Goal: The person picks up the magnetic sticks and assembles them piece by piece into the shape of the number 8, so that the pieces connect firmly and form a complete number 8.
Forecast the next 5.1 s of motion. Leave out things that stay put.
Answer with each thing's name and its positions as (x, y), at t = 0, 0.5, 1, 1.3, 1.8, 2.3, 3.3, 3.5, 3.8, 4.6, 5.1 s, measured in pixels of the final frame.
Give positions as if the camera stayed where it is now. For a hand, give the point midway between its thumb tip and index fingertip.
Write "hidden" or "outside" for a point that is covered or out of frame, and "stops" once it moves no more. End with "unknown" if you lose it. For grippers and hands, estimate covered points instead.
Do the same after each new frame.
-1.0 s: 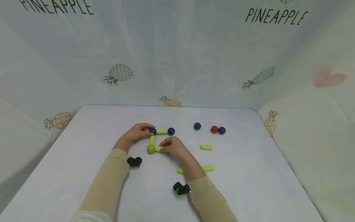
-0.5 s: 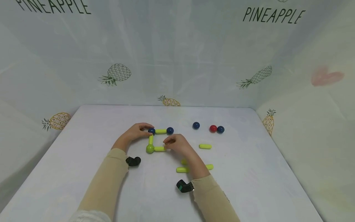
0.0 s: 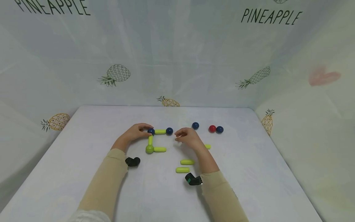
dark blue magnetic ball: (195, 126) (195, 126) (195, 126) (196, 126) (194, 126) (192, 130) (185, 137) (184, 139) (180, 141) (174, 145) (171, 147)
right hand: (176, 138) (186, 132) (191, 128) (191, 129) (191, 131) (189, 134) (183, 142) (182, 143) (179, 144) (169, 149) (166, 152)

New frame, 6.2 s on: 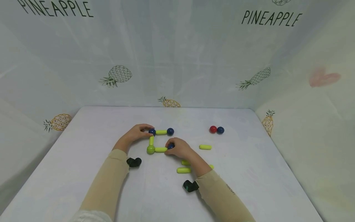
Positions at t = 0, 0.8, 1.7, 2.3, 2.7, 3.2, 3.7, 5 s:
lime green magnetic stick: (186, 163) (186, 163) (186, 163) (186, 163) (186, 163) (188, 162) (187, 162) (178, 142)
right hand: (165, 152) (166, 151) (177, 149) (187, 154) (186, 161) (186, 163) (186, 164) (176, 141)

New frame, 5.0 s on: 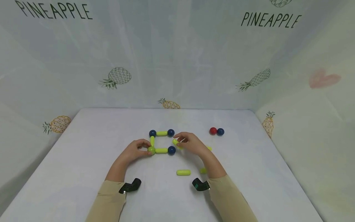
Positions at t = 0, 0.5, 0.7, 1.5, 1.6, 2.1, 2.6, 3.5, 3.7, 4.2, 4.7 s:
magnetic stick and ball assembly: (161, 142) (162, 142) (161, 142) (161, 141) (161, 141) (162, 141) (162, 142) (162, 141) (162, 141) (165, 139) (169, 137)
lime green magnetic stick: (161, 150) (161, 150) (161, 150) (161, 150) (161, 150) (161, 150) (161, 150) (161, 150) (161, 150) (166, 148) (170, 145)
dark blue magnetic ball: (171, 150) (171, 150) (171, 150) (171, 150) (171, 150) (171, 150) (171, 150) (171, 150) (171, 150) (176, 146) (180, 144)
lime green magnetic stick: (178, 144) (175, 140) (174, 140) (172, 139) (172, 139) (172, 140) (171, 140) (172, 140) (172, 140) (174, 137) (178, 135)
left hand: (151, 152) (151, 151) (151, 151) (151, 151) (151, 151) (151, 151) (151, 151) (151, 151) (152, 150) (156, 149) (161, 147)
right hand: (176, 143) (173, 138) (172, 137) (172, 136) (172, 136) (172, 138) (173, 138) (174, 141) (175, 143) (180, 150) (181, 161)

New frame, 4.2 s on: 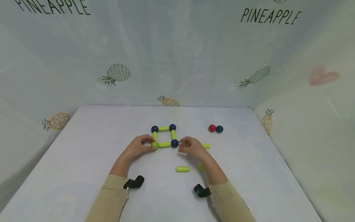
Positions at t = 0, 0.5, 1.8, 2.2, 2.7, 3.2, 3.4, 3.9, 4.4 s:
magnetic stick and ball assembly: (164, 136) (168, 134) (171, 133) (175, 133) stops
lime green magnetic stick: (165, 145) (169, 143) (171, 140) (175, 141) stops
dark blue magnetic ball: (175, 144) (179, 141) (180, 140) (185, 140) stops
lime green magnetic stick: (174, 134) (177, 133) (181, 132) (184, 132) stops
lime green magnetic stick: (183, 169) (183, 169) (182, 169) (181, 165) (176, 159) (171, 155) (169, 153) (166, 151) (165, 150)
left hand: (155, 146) (160, 145) (163, 126) (166, 127) stops
right hand: (179, 147) (180, 158) (180, 172) (178, 167) (173, 160) (168, 154) (167, 152) (166, 150) (165, 150)

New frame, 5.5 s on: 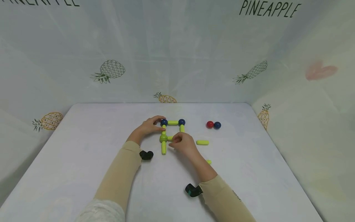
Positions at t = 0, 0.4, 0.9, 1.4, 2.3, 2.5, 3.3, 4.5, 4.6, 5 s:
red magnetic ball: (210, 125) (210, 125) (210, 125) (210, 125) (210, 125) (210, 125) (208, 124) (193, 133) (191, 134) (185, 139)
right hand: (171, 144) (182, 139) (194, 135) (202, 131) (210, 126) (210, 126) (208, 125) (192, 135) (190, 136) (185, 141)

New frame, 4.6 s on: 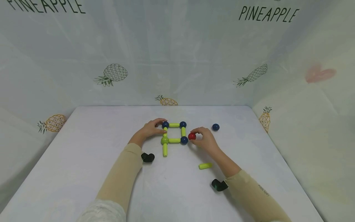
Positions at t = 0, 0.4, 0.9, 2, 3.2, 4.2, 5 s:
red magnetic ball: (192, 136) (187, 141) (181, 147) (171, 157) (165, 159) stops
right hand: (192, 138) (186, 143) (180, 149) (170, 160) (166, 162) (190, 159) (198, 164)

